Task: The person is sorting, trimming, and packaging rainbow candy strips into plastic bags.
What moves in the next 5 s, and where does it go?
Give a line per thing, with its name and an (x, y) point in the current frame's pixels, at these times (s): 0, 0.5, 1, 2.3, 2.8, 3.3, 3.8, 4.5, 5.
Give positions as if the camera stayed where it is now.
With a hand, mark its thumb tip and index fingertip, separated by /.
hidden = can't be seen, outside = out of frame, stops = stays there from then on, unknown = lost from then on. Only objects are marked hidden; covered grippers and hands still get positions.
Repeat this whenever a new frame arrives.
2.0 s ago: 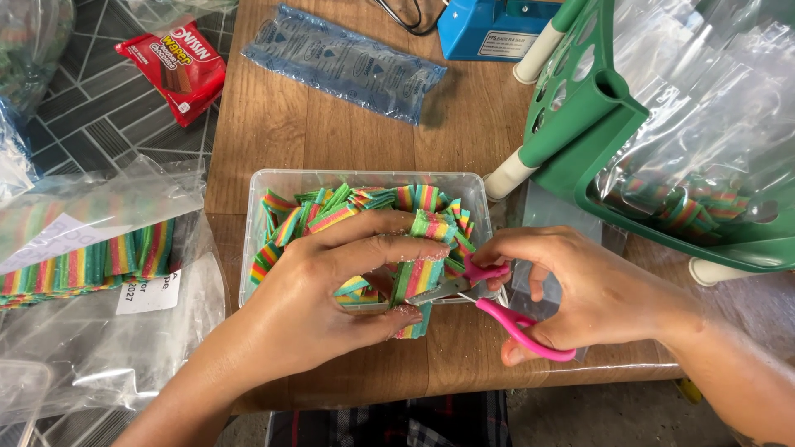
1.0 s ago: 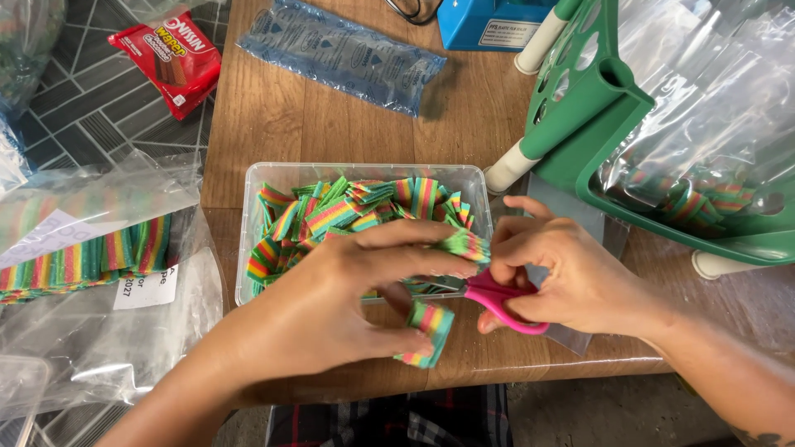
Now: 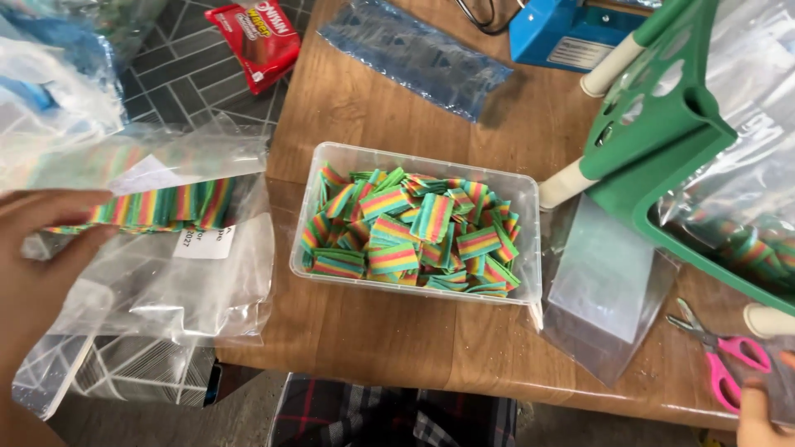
bunch of rainbow candy strips: hidden (133, 206) (140, 207) (133, 205) (69, 197) (184, 221) (402, 267) (474, 277) (471, 299)
left hand: (115, 227)/(113, 195) (124, 226)/(148, 200) (136, 229)/(149, 199) (138, 222)/(144, 194) (88, 176)/(88, 178) unknown

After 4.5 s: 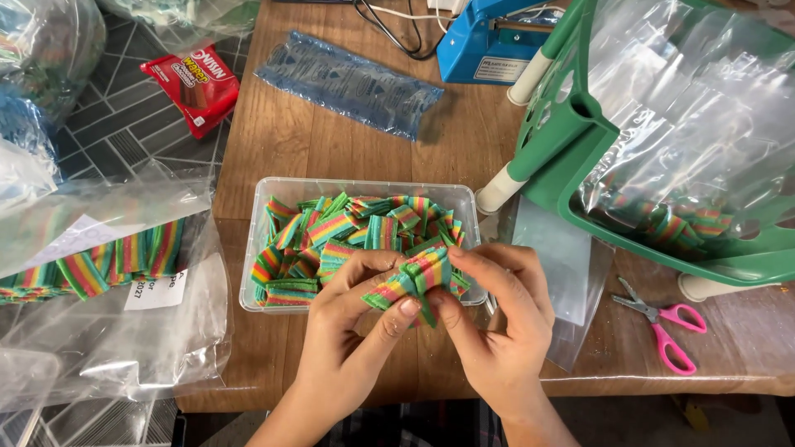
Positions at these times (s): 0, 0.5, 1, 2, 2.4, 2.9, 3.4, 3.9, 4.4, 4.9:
bunch of rainbow candy strips: (410, 281) (410, 301) (424, 302) (430, 322) (422, 326) (409, 326) (438, 339) (445, 350) (453, 350) (454, 347)
left hand: (410, 305)/(425, 291) (407, 293)/(409, 334) (418, 302)/(420, 293) (429, 328)/(436, 308) (424, 320)/(430, 332) (390, 290)/(372, 331) (423, 321)/(422, 308) (439, 349)/(450, 328) (449, 354)/(461, 335) (447, 351)/(460, 329)
right hand: (440, 289)/(458, 255) (457, 313)/(462, 322) (458, 319)/(470, 312) (462, 319)/(479, 287) (463, 331)/(475, 335) (513, 425)/outside (477, 410)/(497, 394) (474, 363)/(498, 353) (482, 350)/(507, 347) (483, 347)/(499, 331)

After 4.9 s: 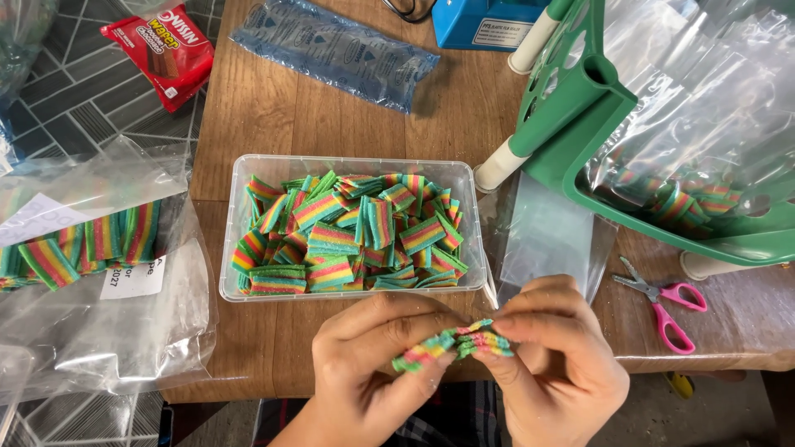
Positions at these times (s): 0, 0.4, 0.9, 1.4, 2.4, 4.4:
bunch of rainbow candy strips: (453, 345) (449, 340) (452, 356) (451, 360) (468, 334) (492, 439)
left hand: (446, 351)/(460, 324) (416, 307)/(424, 285) (442, 354)/(462, 341) (442, 358)/(462, 346) (442, 331)/(460, 310) (341, 229)/(345, 233)
right hand: (485, 344)/(502, 325) (557, 422)/(549, 430) (491, 369)/(502, 347) (484, 365)/(497, 327) (480, 341)/(492, 321) (603, 433)/(592, 446)

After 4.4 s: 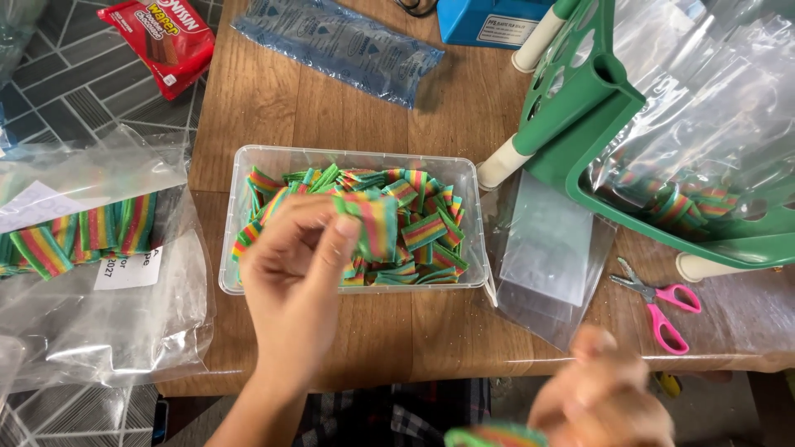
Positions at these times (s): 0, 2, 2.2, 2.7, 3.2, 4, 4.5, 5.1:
pink-handled scissors: (656, 302) (656, 302) (656, 302) (656, 302) (656, 302) (656, 302) (656, 302) (663, 327)
bunch of rainbow candy strips: (494, 436) (477, 303) (478, 343) (490, 364) (523, 360) (560, 301) (421, 248) (391, 233)
single rainbow candy strip: (368, 226) hidden (55, 299) stops
right hand: (606, 431)/(594, 445) (521, 300)/(510, 261) (523, 345)/(502, 302) (516, 386)/(500, 330) (578, 392)/(554, 316) (592, 330)/(606, 258) (657, 320)/(689, 301) (674, 363)/(692, 330)

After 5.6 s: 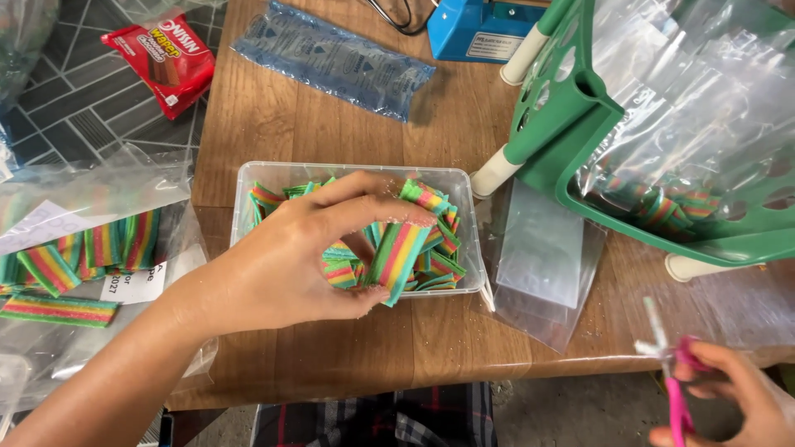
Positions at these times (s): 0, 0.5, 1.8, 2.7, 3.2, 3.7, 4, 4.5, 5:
pink-handled scissors: (672, 370) (512, 325) (490, 312) (495, 312) (493, 308) (498, 305) (497, 300) (631, 301) (650, 296)
bunch of rainbow candy strips: (404, 242) (450, 282) (440, 272) (445, 269) (441, 273) (438, 276) (435, 270) (374, 227) (366, 219)
left hand: (376, 290)/(428, 228) (409, 324)/(493, 272) (408, 317)/(475, 261) (413, 312)/(481, 259) (407, 316)/(479, 264) (413, 321)/(478, 264) (402, 302)/(476, 245) (369, 266)/(388, 250) (377, 222)/(358, 187)
right hand: (646, 435)/(684, 343) (521, 413)/(491, 292) (491, 393)/(461, 301) (502, 398)/(474, 305) (495, 375)/(526, 325) (496, 349)/(547, 321) (497, 331)/(561, 311) (609, 354)/(642, 276) (663, 322)/(686, 296)

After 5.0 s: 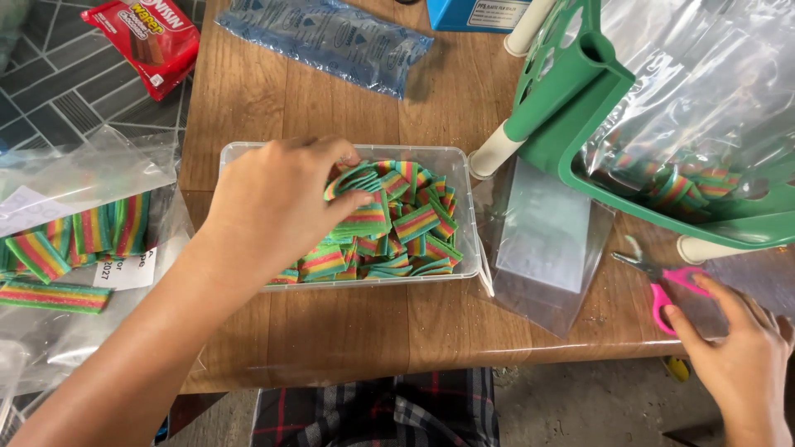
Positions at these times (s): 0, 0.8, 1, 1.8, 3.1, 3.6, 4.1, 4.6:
small bunch of rainbow candy strips: hidden hidden hidden hidden (261, 233) (400, 289) (416, 301) (418, 302)
left hand: (368, 206)/(348, 169) (271, 229)/(272, 200) (297, 219)/(291, 195) (102, 279)/(108, 227) (238, 228)/(246, 236) (370, 292)/(387, 260) (399, 311)/(395, 291) (404, 301)/(404, 299)
right hand: (674, 307)/(700, 280) (368, 246)/(350, 212) (404, 239)/(391, 212) (434, 267)/(437, 241) (408, 295)/(414, 257) (418, 299)/(423, 260) (425, 327)/(427, 327) (438, 322)/(452, 323)

